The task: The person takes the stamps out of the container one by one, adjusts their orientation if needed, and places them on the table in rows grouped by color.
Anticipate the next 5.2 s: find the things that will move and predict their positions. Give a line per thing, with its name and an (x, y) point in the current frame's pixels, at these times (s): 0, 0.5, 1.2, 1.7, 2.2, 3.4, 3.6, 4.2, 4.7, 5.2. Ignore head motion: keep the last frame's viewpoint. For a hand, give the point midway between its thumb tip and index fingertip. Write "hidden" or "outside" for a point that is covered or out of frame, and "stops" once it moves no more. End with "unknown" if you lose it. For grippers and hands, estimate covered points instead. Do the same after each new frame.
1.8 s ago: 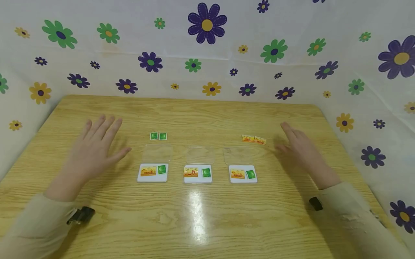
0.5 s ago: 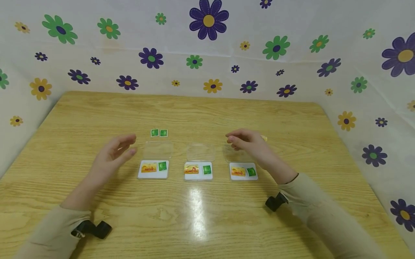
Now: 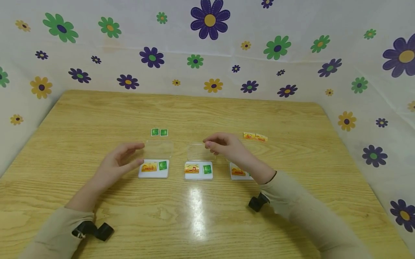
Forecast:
yellow-orange stamp: (150, 167) (150, 167) (150, 167) (150, 167) (148, 167) (164, 156) (170, 152) (200, 140) (223, 135) (235, 133)
left hand: (146, 153) (150, 161) stops
right hand: (207, 142) (184, 149) (159, 159) (155, 164) (154, 166) (168, 155) (175, 152) (202, 141) (225, 132) (236, 129)

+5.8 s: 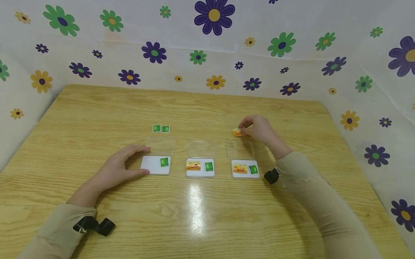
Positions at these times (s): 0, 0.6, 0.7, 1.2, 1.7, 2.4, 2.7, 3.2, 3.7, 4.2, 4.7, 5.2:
right hand: (240, 129) (240, 131) (240, 131) (239, 132) (240, 131) (236, 127) (223, 132) (196, 145) (176, 153) (167, 159) (168, 162) (169, 157)

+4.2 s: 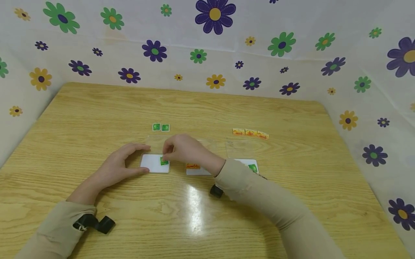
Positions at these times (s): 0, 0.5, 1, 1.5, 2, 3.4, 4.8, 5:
green square stamp: (164, 161) (164, 160) (166, 155) (172, 139) (174, 129) stops
right hand: (167, 158) (168, 160) (169, 156) (176, 139) (177, 130) (185, 131) (200, 150) (201, 152)

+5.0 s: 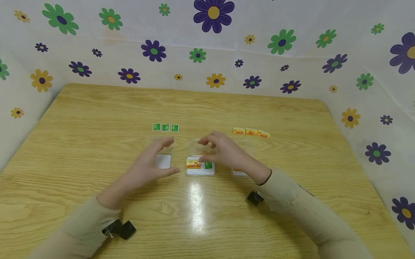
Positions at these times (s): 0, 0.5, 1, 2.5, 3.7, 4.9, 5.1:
yellow-orange stamp with red arch: (194, 164) (194, 164) (194, 164) (195, 164) (232, 143) (265, 132) (270, 133)
left hand: (179, 153) (196, 156) (199, 160) stops
right hand: (201, 152) (202, 155) (202, 159) (200, 163) (235, 143) (268, 134) (272, 134)

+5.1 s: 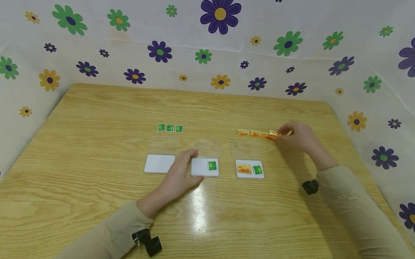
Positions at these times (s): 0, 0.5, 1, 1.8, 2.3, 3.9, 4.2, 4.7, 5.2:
green square stamp: (213, 165) (213, 165) (213, 165) (213, 165) (213, 165) (213, 166) (212, 166) (210, 158) (202, 143)
right hand: (276, 136) (282, 137) (282, 138) (274, 136) (243, 141) (214, 166) (213, 166) (212, 157) (205, 143)

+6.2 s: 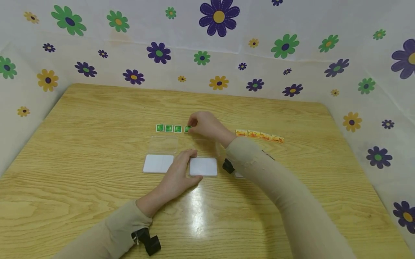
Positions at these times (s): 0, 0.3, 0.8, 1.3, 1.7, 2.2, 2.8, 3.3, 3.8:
right hand: (190, 129) (189, 129) (189, 129) (189, 129) (195, 129) (209, 131) (234, 136) (247, 148) (248, 155)

